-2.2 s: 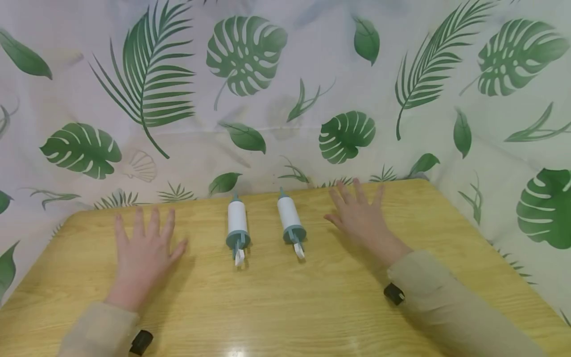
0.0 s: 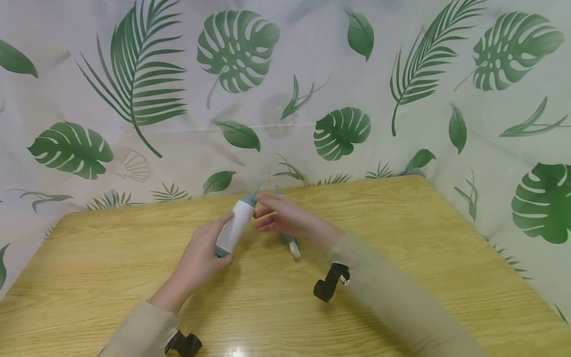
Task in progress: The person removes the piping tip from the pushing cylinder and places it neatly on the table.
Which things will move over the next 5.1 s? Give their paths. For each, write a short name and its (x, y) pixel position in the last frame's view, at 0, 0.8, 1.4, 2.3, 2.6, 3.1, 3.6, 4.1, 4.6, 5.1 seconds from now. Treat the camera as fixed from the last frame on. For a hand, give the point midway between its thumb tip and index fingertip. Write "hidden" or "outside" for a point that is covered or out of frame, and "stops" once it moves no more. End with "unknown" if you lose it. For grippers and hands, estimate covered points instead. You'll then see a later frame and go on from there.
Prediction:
white piping cylinder with teal plunger end: (234, 228) (248, 247) (255, 264) (258, 269) (256, 268) (256, 271) stops
teal piping tip: (257, 188) (294, 218) (307, 248) (305, 257) (305, 256) (306, 263) stops
teal screw ring: (250, 200) (276, 230) (289, 256) (290, 261) (288, 260) (290, 265) stops
left hand: (246, 229) (258, 244) (266, 259) (270, 264) stops
right hand: (266, 199) (286, 224) (298, 248) (296, 255) (296, 252) (299, 256) stops

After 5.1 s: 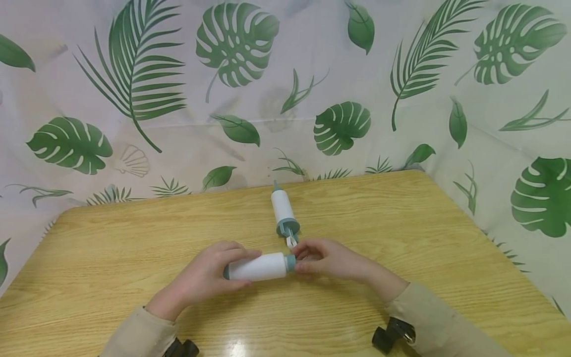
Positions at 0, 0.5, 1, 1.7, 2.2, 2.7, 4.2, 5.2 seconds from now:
white piping cylinder with teal plunger end: (256, 268) (256, 268) (251, 267) (247, 273) (247, 272) (248, 271) (232, 269) (232, 269)
teal piping tip: (306, 260) (305, 260) (308, 259) (309, 261) (306, 263) (302, 262) (282, 259) (271, 258)
teal screw ring: (291, 263) (290, 264) (294, 262) (295, 264) (292, 267) (286, 266) (272, 262) (278, 257)
left hand: (267, 261) (267, 261) (263, 261) (258, 267) (260, 264) (267, 259) (282, 257) (283, 252)
right hand: (301, 255) (301, 257) (304, 255) (304, 257) (303, 259) (297, 258) (293, 252) (287, 249)

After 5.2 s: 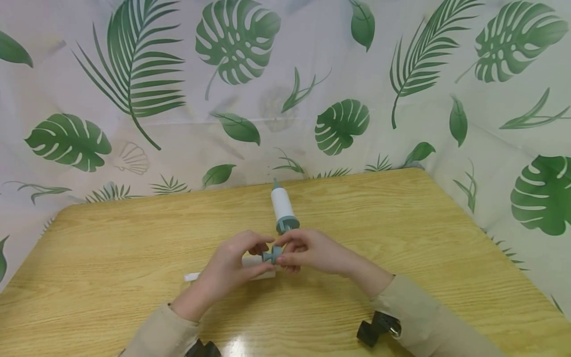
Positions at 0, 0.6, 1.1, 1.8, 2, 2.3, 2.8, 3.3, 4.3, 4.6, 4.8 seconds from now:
teal piping tip: (270, 256) (277, 256) (293, 254) (300, 262) stops
teal screw ring: (277, 255) (291, 253) (316, 249) (326, 259) stops
left hand: (283, 250) (283, 253) (297, 251) (306, 257) (304, 259) (303, 259) (303, 258) (305, 244) (299, 214) stops
right hand: (286, 247) (300, 246) (320, 244) (328, 253) (328, 253) (329, 254) (328, 254) (323, 239) (283, 181) stops

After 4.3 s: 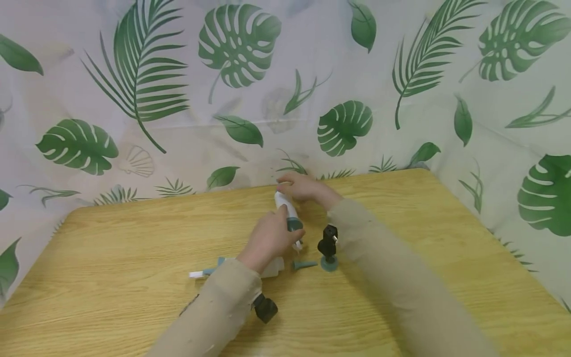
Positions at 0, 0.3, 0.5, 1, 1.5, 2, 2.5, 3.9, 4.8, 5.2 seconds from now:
white piping cylinder with teal plunger end: (287, 208) (287, 208) (287, 208) (289, 201) (283, 199) (271, 207) (266, 212) (262, 217) stops
teal piping tip: hidden hidden hidden (294, 169) (306, 170) (310, 192) (307, 202) (300, 214) stops
teal screw ring: hidden hidden hidden (292, 178) (300, 179) (297, 197) (292, 206) (287, 214) stops
left hand: (302, 216) (302, 220) (301, 220) (296, 216) (278, 212) (261, 212) (258, 211) (266, 215) stops
right hand: (287, 182) (286, 186) (287, 186) (296, 174) (303, 172) (303, 194) (298, 201) (292, 210) (294, 212) (296, 213)

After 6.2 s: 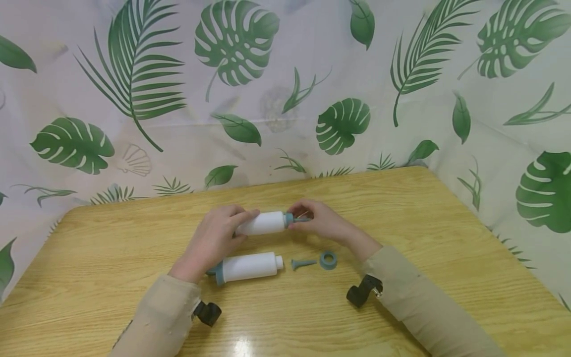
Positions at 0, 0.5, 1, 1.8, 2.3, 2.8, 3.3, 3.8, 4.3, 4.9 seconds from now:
white piping cylinder with teal plunger end: (260, 223) (257, 228) (251, 234) (254, 233) (251, 226) stops
teal piping tip: (302, 219) (305, 223) (306, 226) (296, 229) (289, 232) (283, 231) (284, 230) (272, 229) (280, 224) (297, 223)
teal screw ring: (289, 219) (294, 224) (294, 226) (284, 230) (277, 233) (272, 232) (275, 231) (280, 229) (294, 222) (318, 223)
left hand: (265, 220) (262, 224) (257, 229) (276, 228) (286, 231) (281, 229) (283, 229) (284, 226) (286, 223) (302, 222)
right hand: (296, 217) (301, 221) (301, 223) (292, 226) (287, 228) (294, 227) (290, 226) (289, 225) (304, 220) (323, 219)

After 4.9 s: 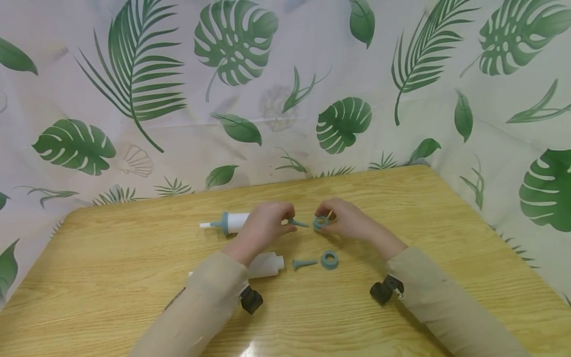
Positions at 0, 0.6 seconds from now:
teal piping tip: (298, 223) (306, 233)

